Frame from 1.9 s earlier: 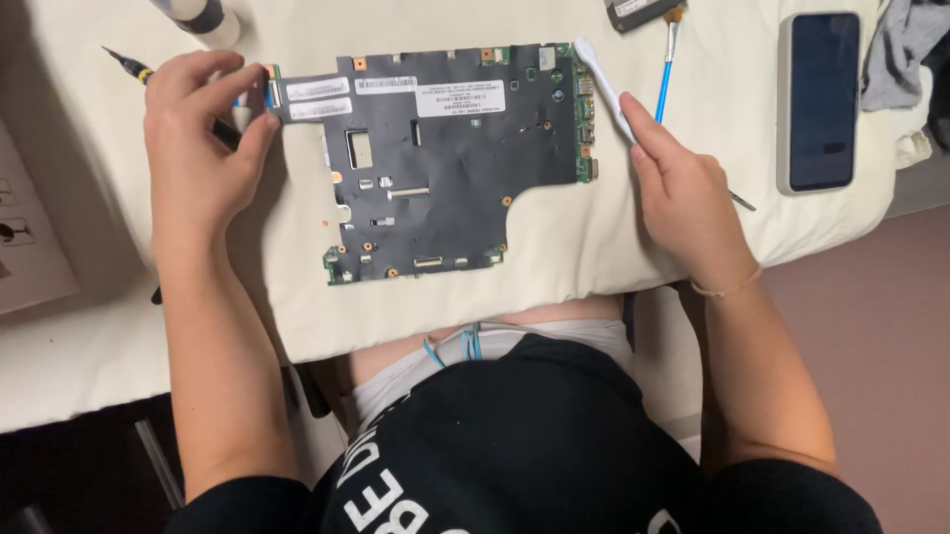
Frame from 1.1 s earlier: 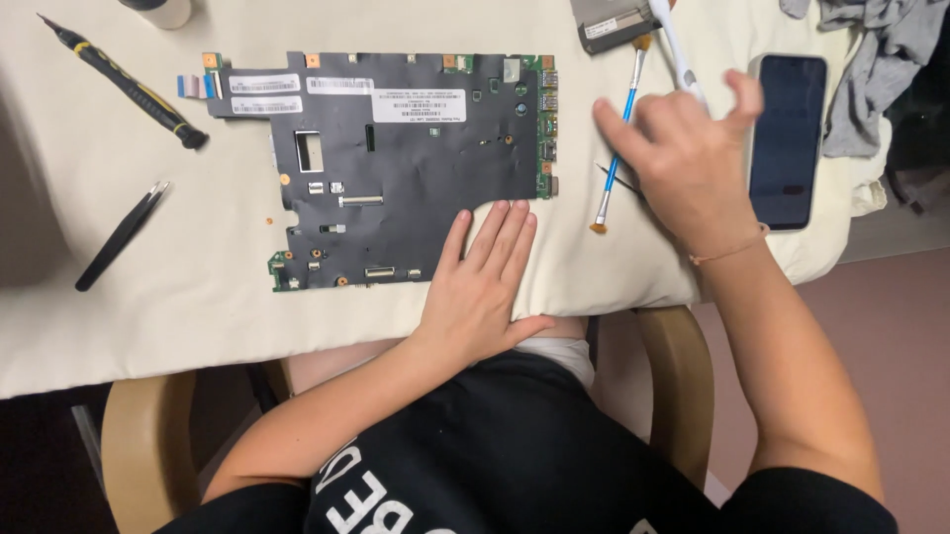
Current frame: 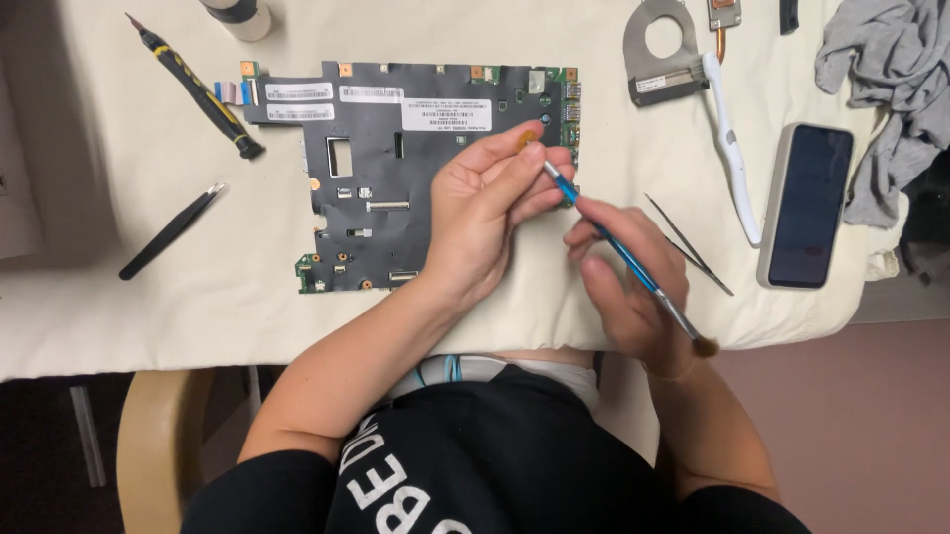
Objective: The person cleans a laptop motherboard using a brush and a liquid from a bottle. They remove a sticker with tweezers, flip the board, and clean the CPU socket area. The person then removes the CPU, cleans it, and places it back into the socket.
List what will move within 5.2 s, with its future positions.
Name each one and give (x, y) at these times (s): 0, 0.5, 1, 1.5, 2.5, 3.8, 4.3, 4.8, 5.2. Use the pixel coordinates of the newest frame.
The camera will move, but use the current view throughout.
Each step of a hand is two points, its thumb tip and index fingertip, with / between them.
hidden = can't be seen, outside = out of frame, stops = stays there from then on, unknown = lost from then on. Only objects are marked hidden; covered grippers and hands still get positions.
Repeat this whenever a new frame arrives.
blue double-ended brush: (612, 242) (670, 36) (667, 63) (674, 78) (686, 136) (688, 154) (676, 188) (676, 184) (676, 192)
left hand: (539, 151)/(543, 128) (555, 216)/(540, 165) (552, 215)/(538, 164) (554, 212)/(540, 162) (571, 220)/(538, 163) (567, 221)/(540, 163) (536, 195)/(539, 167) stops
right hand: (590, 257)/(581, 203) (618, 54)/(599, 67) (620, 64)/(599, 75) (623, 85)/(603, 94) (638, 125)/(612, 134) (634, 147)/(609, 154) (627, 180)/(604, 196) (626, 178)/(604, 194) (624, 175)/(601, 188)

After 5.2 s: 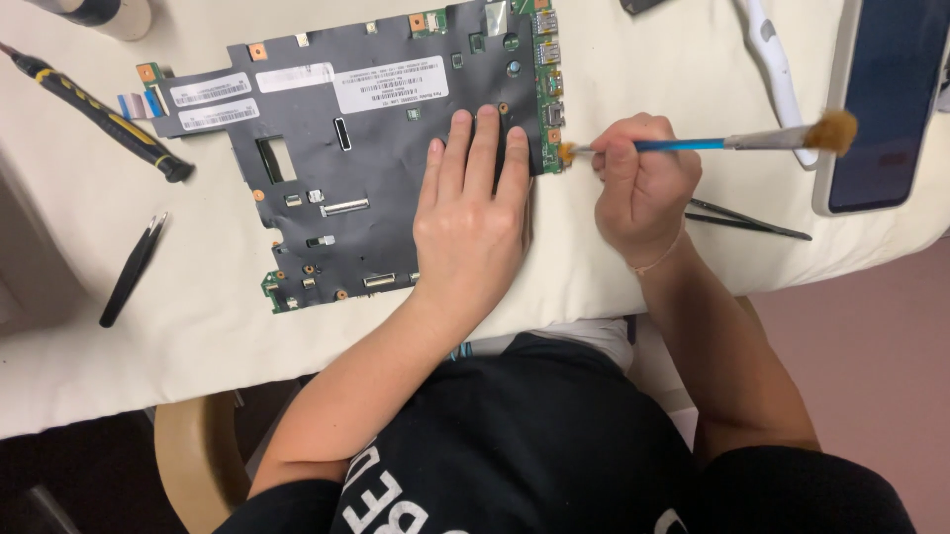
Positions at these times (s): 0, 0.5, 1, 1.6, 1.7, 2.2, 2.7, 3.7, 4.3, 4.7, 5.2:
laptop motherboard: (377, 148) (377, 148) (377, 148) (377, 148) (377, 148) (427, 163) (382, 159) stops
blue double-ended brush: (695, 144) (683, 131) (681, 118) (626, 74) stops
black tweezers with wide grip: (132, 271) (132, 271) (132, 271) (132, 271) (132, 271) (132, 271) (119, 260) (139, 118) (150, 124) (156, 159) (192, 189)
thin dark tweezers: (742, 220) (742, 220) (742, 220) (742, 220) (742, 220) (723, 232) (457, 183) (178, 64) (197, 83) (206, 90) (207, 95)
left hand: (522, 168)/(518, 137) (510, 167)/(518, 134) (513, 164)/(519, 133) (493, 204)/(443, 142) (397, 219)/(281, 161) (376, 266)/(263, 199) (78, 305)/(66, 298) (62, 124)/(103, 107) (63, 127)/(114, 119) (83, 166)/(105, 194) (136, 162)/(135, 192)
right hand: (624, 135)/(599, 150) (622, 139)/(600, 156) (619, 136)/(597, 152) (639, 90)/(695, 100) (674, 139)/(718, 136) (718, 238)/(740, 219) (461, 189)/(456, 158) (203, 52)/(188, 50) (233, 72)/(208, 70) (237, 80)/(233, 91) (247, 84)/(222, 91)

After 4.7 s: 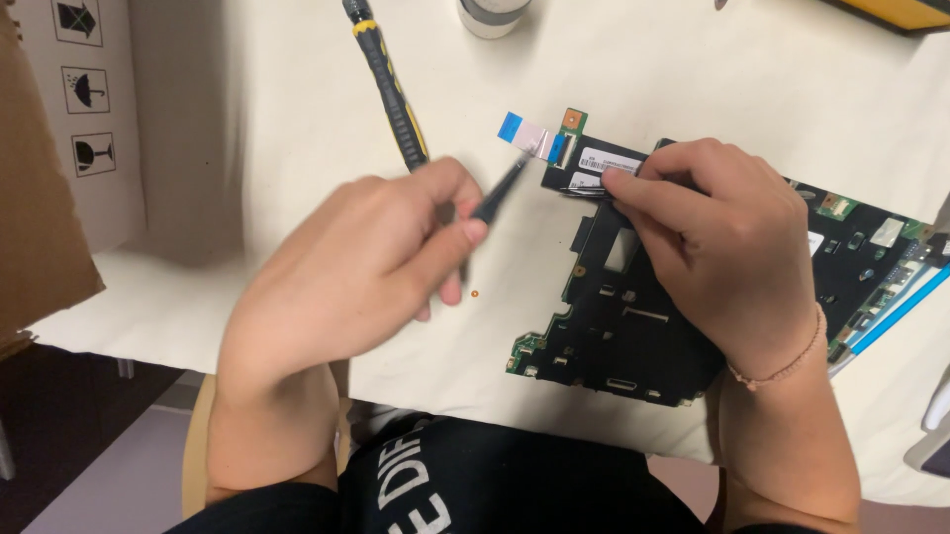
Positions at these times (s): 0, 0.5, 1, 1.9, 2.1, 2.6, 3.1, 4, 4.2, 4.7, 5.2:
black tweezers with wide grip: (490, 205) (501, 245) (514, 236) stops
thin dark tweezers: (613, 187) (610, 190) (613, 179) (615, 170) (616, 170) (614, 170) (615, 167) (617, 165) (617, 159) stops
left hand: (476, 221)/(469, 251) (514, 230)/(495, 258) (521, 223)/(500, 255) (521, 224)/(489, 263) stops
right hand: (628, 179)/(618, 188) (630, 185)/(612, 185) (633, 167)/(615, 162) (630, 158)/(615, 164) (630, 162)/(617, 167) (629, 157)/(614, 169) (637, 160)/(612, 168) (638, 156)/(621, 158) (635, 151)/(620, 153) (638, 144)/(621, 146) (630, 144)/(620, 147)

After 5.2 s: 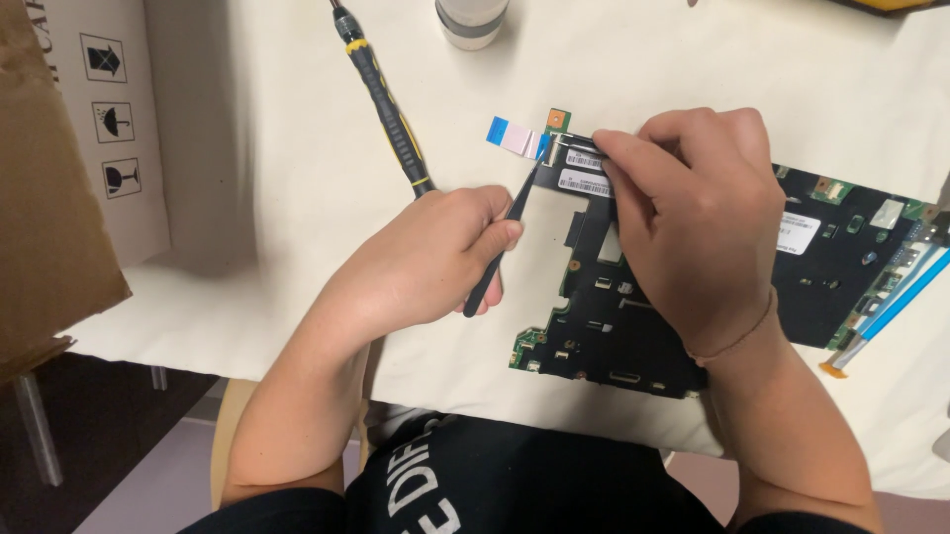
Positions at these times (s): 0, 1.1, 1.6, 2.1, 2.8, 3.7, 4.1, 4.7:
black tweezers with wide grip: (503, 234) (503, 236) (503, 237) (504, 236) (505, 237) (513, 244) (513, 249) (435, 275)
thin dark tweezers: (610, 150) (607, 165) (604, 170) (603, 175) (609, 168) (636, 172) (705, 188) (920, 403)
left hand: (512, 223)/(479, 258) (511, 225)/(480, 259) (512, 225)/(482, 258) (511, 225)/(480, 259) (509, 225)/(479, 259) (521, 226)/(498, 260) (521, 230)/(503, 265) (418, 290)/(418, 265)
right hand: (613, 138)/(602, 141) (611, 154)/(598, 157) (609, 162)/(597, 162) (610, 167)/(593, 167) (617, 158)/(600, 157) (632, 150)/(607, 155) (693, 178)/(686, 156) (897, 398)/(938, 370)

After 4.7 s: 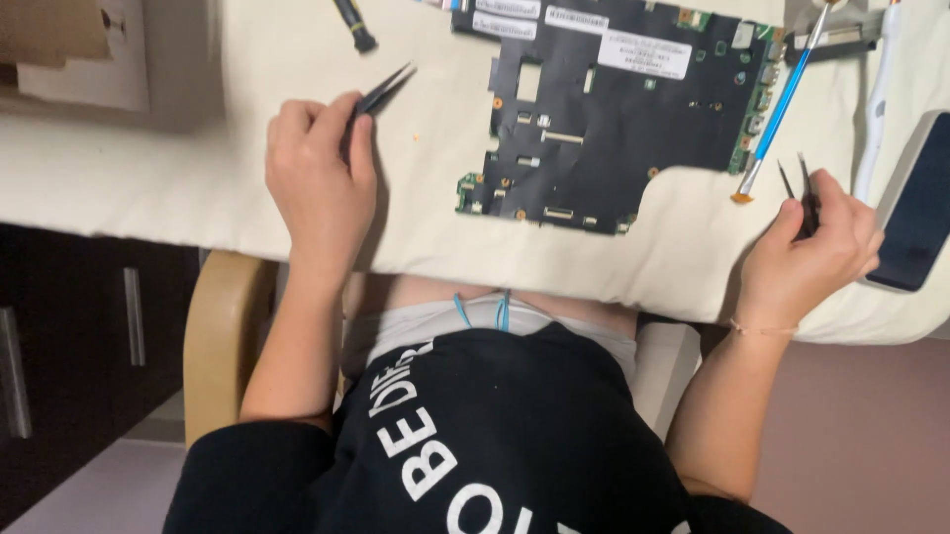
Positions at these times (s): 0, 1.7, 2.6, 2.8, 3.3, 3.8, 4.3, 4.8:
laptop motherboard: (609, 107) (611, 66) (588, 84) stops
white toothbrush: (882, 96) hidden (890, 62) (946, 58) outside outside outside outside
blue double-ended brush: (787, 95) (787, 95) (787, 95) (787, 95) (787, 87) (787, 79) (819, 80) outside
black tweezers with wide grip: (371, 101) (329, 128) stops
thin dark tweezers: (805, 200) (913, 215) stops
left hand: (359, 119)/(357, 97) outside (445, 20)/outside (342, 34)/outside outside outside outside outside
right hand: (792, 211)/(814, 173) outside (878, 118)/(906, 101) (903, 104)/(926, 90) outside outside (819, 57)/(800, 91) outside

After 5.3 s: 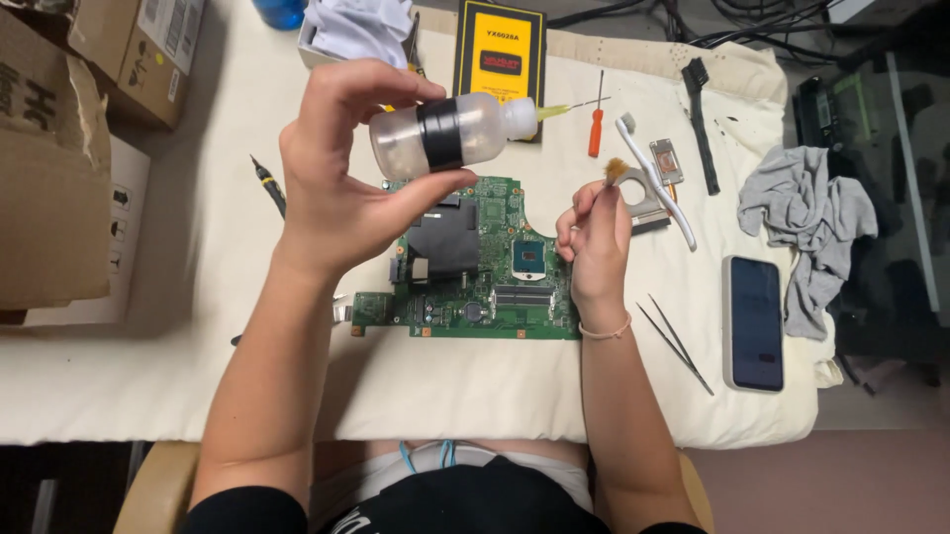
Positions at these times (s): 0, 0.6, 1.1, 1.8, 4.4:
blue double-ended brush: (594, 205) (573, 198) (543, 217) (543, 217) (620, 244)
clear needle-tip bottle with black band: (445, 133) (495, 60) (503, 66) (504, 74) hidden
left hand: (473, 166)/(406, 90) (496, 84)/(421, 46) (518, 103)/(455, 12) (511, 106)/(454, 14) (315, 196)/(307, 195)
right hand: (613, 185)/(583, 210) (584, 193)/(559, 228) (548, 202)/(531, 238) (552, 204)/(534, 236) (582, 231)/(569, 245)

